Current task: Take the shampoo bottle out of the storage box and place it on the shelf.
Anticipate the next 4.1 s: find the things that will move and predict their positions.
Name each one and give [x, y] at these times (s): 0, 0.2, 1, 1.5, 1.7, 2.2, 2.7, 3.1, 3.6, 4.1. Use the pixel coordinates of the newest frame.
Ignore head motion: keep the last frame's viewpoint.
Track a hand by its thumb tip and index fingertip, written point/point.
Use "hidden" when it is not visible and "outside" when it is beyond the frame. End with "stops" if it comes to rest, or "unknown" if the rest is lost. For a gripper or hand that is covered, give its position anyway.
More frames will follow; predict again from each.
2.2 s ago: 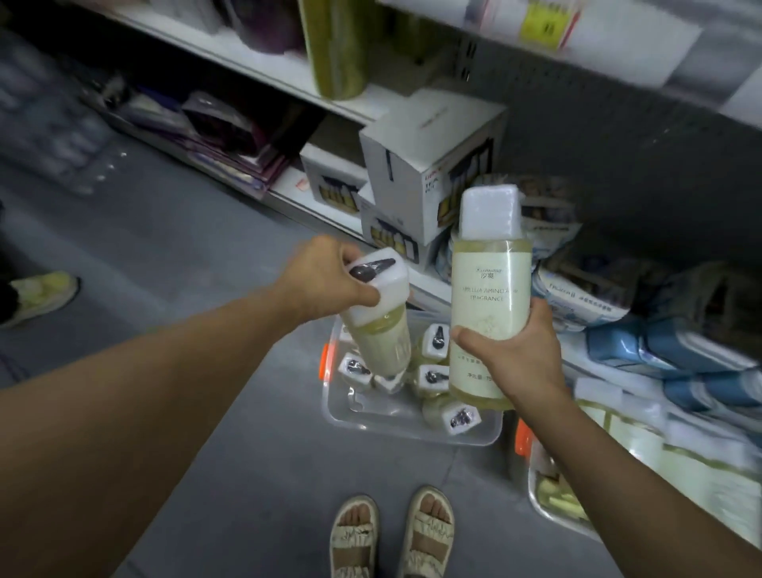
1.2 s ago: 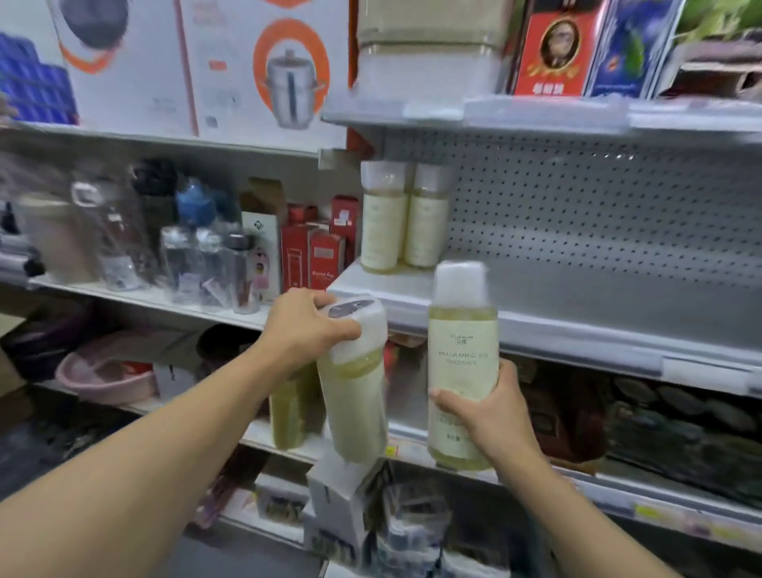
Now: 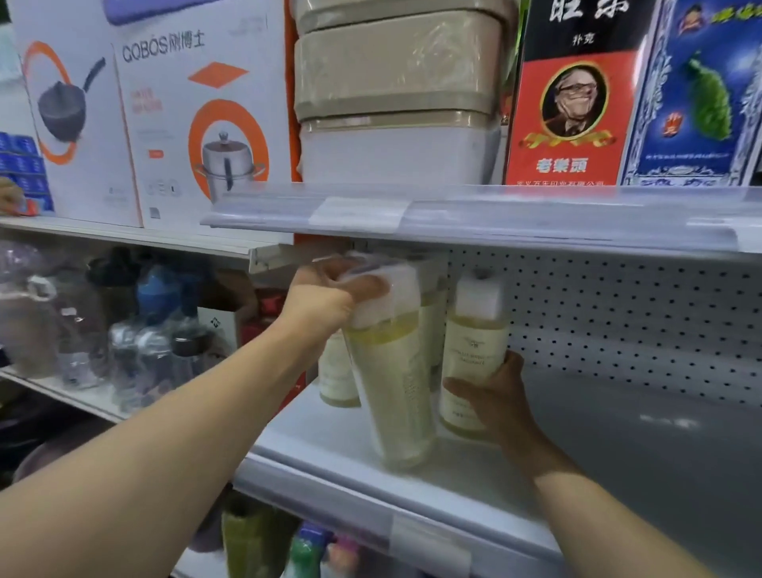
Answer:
yellow shampoo bottle with white cap: [474, 355] [472, 348] [468, 319] [469, 307] [469, 307] [469, 307] hidden hidden hidden hidden
yellow shampoo bottle with white cap: [391, 364] [399, 358] [409, 354] [431, 356] [441, 358] [443, 361] [457, 349] [465, 336] stops
left hand: [384, 282]/[373, 264] [397, 275]/[381, 254] [406, 283]/[405, 264] [450, 279]/[429, 258] [451, 278]/[434, 261] [399, 375]/[409, 335] [407, 398]/[424, 347] [406, 396]/[414, 353] [408, 390]/[414, 355] [410, 395]/[413, 361]
right hand: [447, 385]/[486, 356] [443, 389]/[494, 358] [447, 356]/[484, 340] [437, 373]/[444, 340] [402, 377]/[456, 339] [400, 408]/[464, 371] [427, 405]/[470, 386] [433, 388]/[478, 366] [444, 382]/[479, 361] [440, 381]/[485, 364]

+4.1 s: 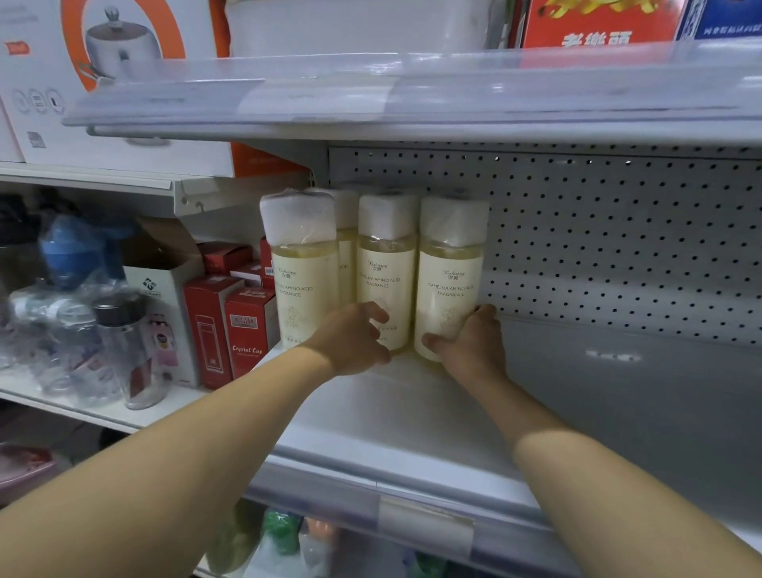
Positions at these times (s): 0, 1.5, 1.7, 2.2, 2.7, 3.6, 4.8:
left hand: [390, 355]/[391, 316] [366, 378]/[364, 331] [348, 408]/[342, 347] outside/[238, 504] outside outside outside
right hand: [421, 337]/[470, 315] [428, 362]/[483, 322] [426, 398]/[471, 337] outside/[408, 457] outside outside outside

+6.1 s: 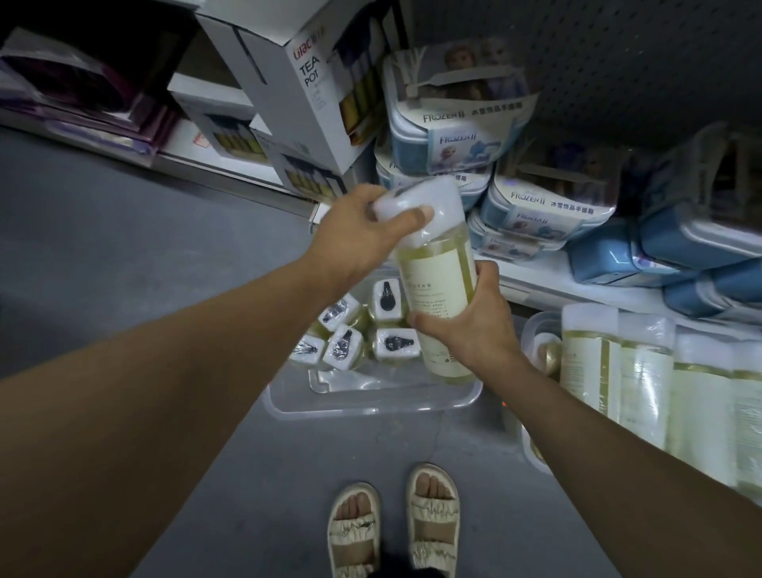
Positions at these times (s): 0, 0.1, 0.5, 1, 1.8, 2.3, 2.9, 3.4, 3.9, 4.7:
yellow shampoo bottle with white cap: [436, 280] [440, 275] [423, 279] [426, 277] [465, 320] [458, 320] [462, 313] [403, 171] hidden hidden
yellow shampoo bottle with white cap: [395, 346] [395, 346] [395, 346] [395, 346] [395, 346] [402, 344] [369, 335] [203, 244] hidden hidden
left hand: [431, 211]/[404, 203] [449, 250]/[406, 227] [444, 258]/[411, 223] [439, 252]/[422, 245] [383, 367]/[378, 331] [395, 353]/[391, 318] [363, 334]/[345, 312] [190, 189]/[155, 158] unknown
right hand: [406, 312]/[460, 271] [409, 308]/[470, 270] [422, 321]/[441, 277] [391, 329]/[447, 276] [438, 344]/[481, 308] [437, 344]/[472, 311] [433, 338]/[479, 299] [346, 257]/[452, 140] unknown

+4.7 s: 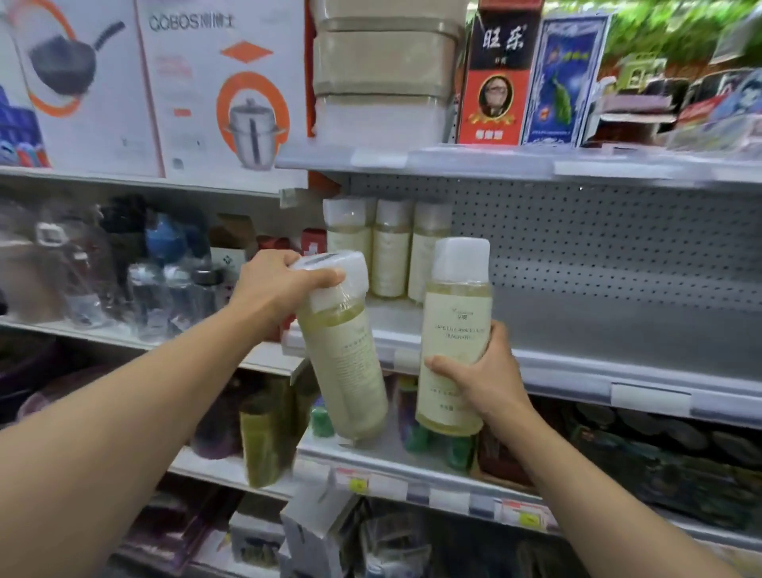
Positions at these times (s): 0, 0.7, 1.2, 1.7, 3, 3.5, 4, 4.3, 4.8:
yellow shampoo bottle with white cap: [455, 337] [482, 276] [480, 274] [479, 262] [486, 261] [482, 261] [475, 251] [474, 248] hidden
yellow shampoo bottle with white cap: [342, 347] [405, 263] [415, 268] [429, 273] [449, 284] [443, 282] [440, 280] [440, 279] [456, 271]
left hand: [342, 270]/[323, 276] [422, 194]/[379, 201] [432, 202]/[397, 199] [450, 212]/[417, 204] [437, 306]/[430, 277] [464, 311]/[436, 281] [460, 308]/[436, 279] [460, 307]/[433, 282] [476, 295]/[443, 273]
right hand: [425, 357]/[468, 322] [462, 289]/[495, 266] [461, 305]/[496, 283] [457, 291]/[487, 273] [473, 288]/[495, 271] [461, 286]/[485, 274] [458, 274]/[479, 267] [461, 271]/[477, 265] [490, 293]/[481, 278]

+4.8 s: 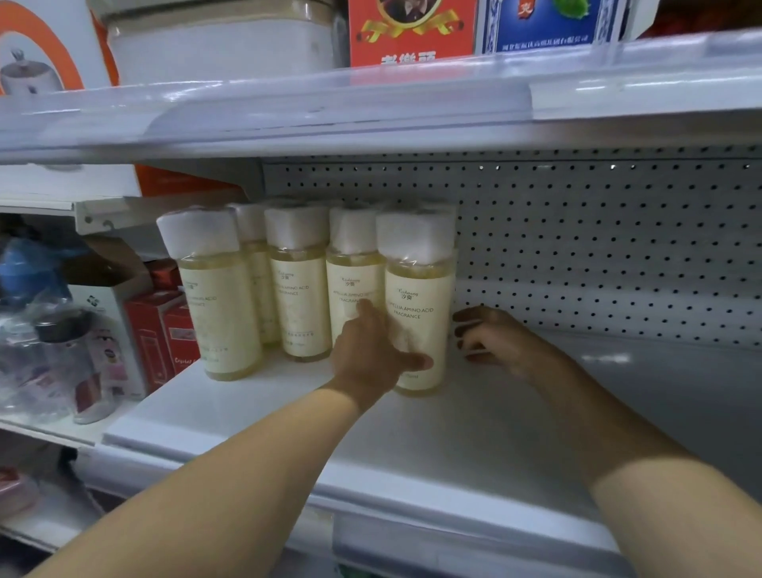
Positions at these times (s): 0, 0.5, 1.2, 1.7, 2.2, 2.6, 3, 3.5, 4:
yellow shampoo bottle with white cap: [418, 303] [424, 298] [432, 293] [445, 290] [445, 290] [445, 290] hidden hidden hidden
left hand: [431, 360]/[380, 318] [377, 368]/[356, 331] [328, 379]/[310, 340] [187, 478]/[176, 424] outside outside outside outside outside
right hand: [461, 347]/[448, 320] [409, 351]/[432, 307] [407, 375]/[443, 319] [284, 493]/[344, 382] outside outside outside outside outside

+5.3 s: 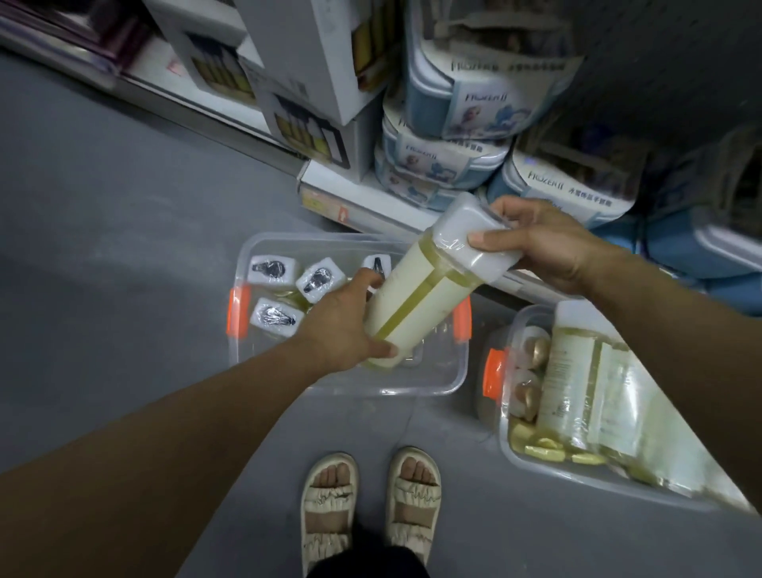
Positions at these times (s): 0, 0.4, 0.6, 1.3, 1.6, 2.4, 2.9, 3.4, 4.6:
yellow shampoo bottle with white cap: [431, 282] [420, 267] [419, 257] [356, 270] [354, 261] [329, 242] outside hidden hidden
yellow shampoo bottle with white cap: hidden hidden hidden [413, 284] [410, 284] [442, 266] [435, 61] hidden hidden
left hand: [401, 354]/[384, 280] [416, 334]/[378, 260] [418, 326]/[372, 248] [380, 315]/[336, 271] [381, 304]/[340, 269] [361, 294]/[311, 252] [201, 150]/[32, 22] unknown
right hand: [467, 245]/[474, 227] [441, 189]/[459, 197] [436, 164]/[457, 173] [426, 294]/[432, 252] [417, 299]/[417, 262] [457, 227]/[483, 218] outside unknown

